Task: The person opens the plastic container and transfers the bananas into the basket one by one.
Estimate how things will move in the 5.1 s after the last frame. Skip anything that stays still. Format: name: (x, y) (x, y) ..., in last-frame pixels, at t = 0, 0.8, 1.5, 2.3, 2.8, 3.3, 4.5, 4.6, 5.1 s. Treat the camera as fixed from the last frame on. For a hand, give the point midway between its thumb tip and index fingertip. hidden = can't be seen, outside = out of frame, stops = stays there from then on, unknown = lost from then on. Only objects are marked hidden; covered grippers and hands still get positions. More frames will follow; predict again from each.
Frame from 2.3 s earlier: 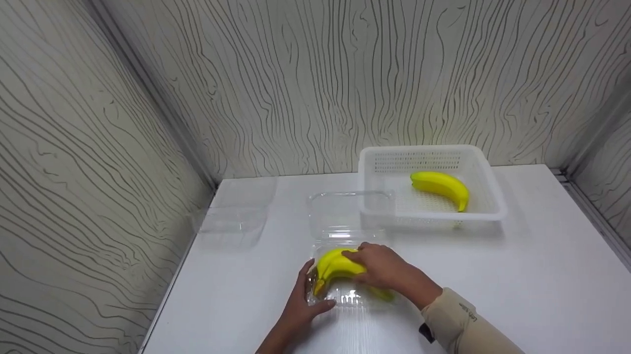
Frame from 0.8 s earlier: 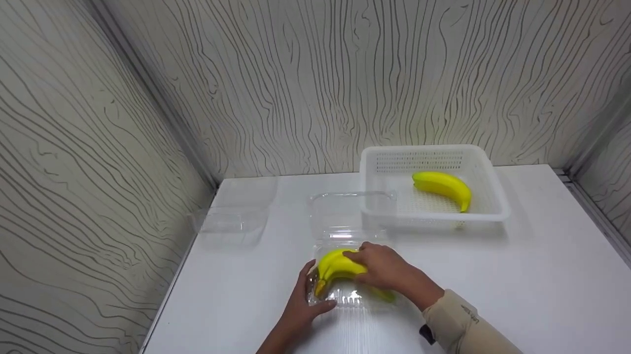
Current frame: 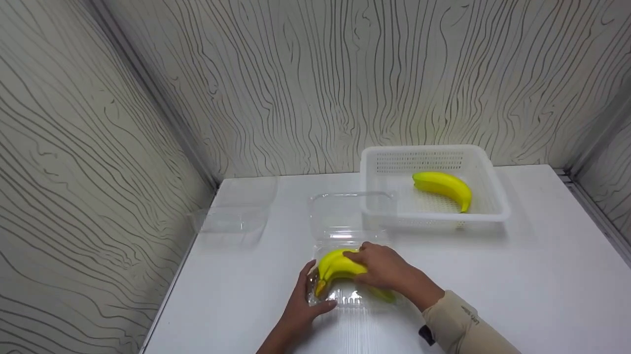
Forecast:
bunch of yellow bananas: (352, 265) (353, 265) (353, 265) (354, 265) (353, 265) (355, 264) (358, 241) (359, 239) (368, 227)
right hand: (358, 276) (356, 276) (355, 275) (357, 274) (355, 274) (356, 272) (364, 248) (365, 247) (377, 237)

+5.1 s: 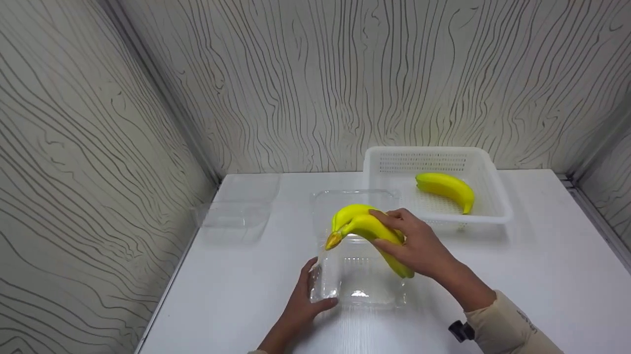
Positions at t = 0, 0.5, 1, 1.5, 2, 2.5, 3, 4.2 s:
bunch of yellow bananas: (371, 225) (381, 216) (395, 205) (408, 190) (420, 173) (414, 162) (403, 158) (395, 171)
right hand: (379, 235) (391, 226) (406, 216) (420, 201) (435, 182) (429, 171) (416, 167) (406, 180)

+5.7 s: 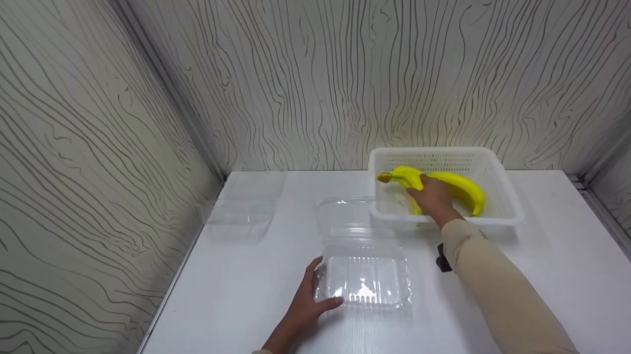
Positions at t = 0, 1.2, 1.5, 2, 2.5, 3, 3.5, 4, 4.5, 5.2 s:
clear plastic clamshell container: (361, 257) (364, 272) (363, 271) (365, 272) (364, 272) (362, 273) (352, 272) stops
left hand: (339, 283) (339, 282) (339, 282) (338, 282) (339, 283) (338, 284) (327, 283) stops
right hand: (422, 190) (422, 196) (421, 190) (412, 215) (407, 259) (405, 259) (393, 263) (391, 268) stops

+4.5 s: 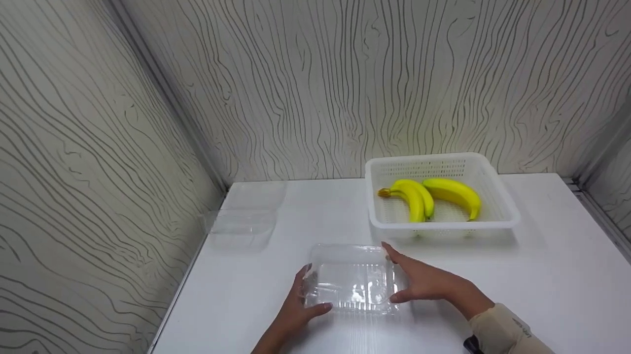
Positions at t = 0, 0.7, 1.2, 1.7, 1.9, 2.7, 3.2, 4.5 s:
clear plastic clamshell container: (351, 278) (349, 276) (347, 272) (348, 266) (349, 263) (346, 261) (329, 256) (319, 245)
left hand: (328, 290) (329, 289) (327, 290) (329, 289) (329, 290) (325, 291) (310, 290) (299, 274)
right hand: (393, 277) (390, 275) (388, 262) (395, 244) (398, 241) (395, 243) (375, 242) (357, 266)

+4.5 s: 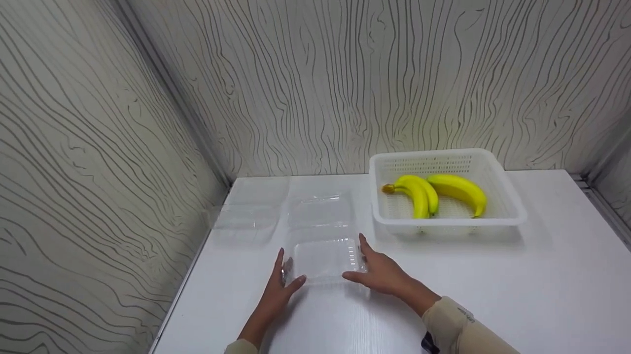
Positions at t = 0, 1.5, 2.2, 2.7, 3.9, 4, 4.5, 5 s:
clear plastic clamshell container: (322, 241) (325, 219) stops
left hand: (302, 269) (299, 245) (299, 240) stops
right hand: (360, 262) (357, 241) (355, 235) stops

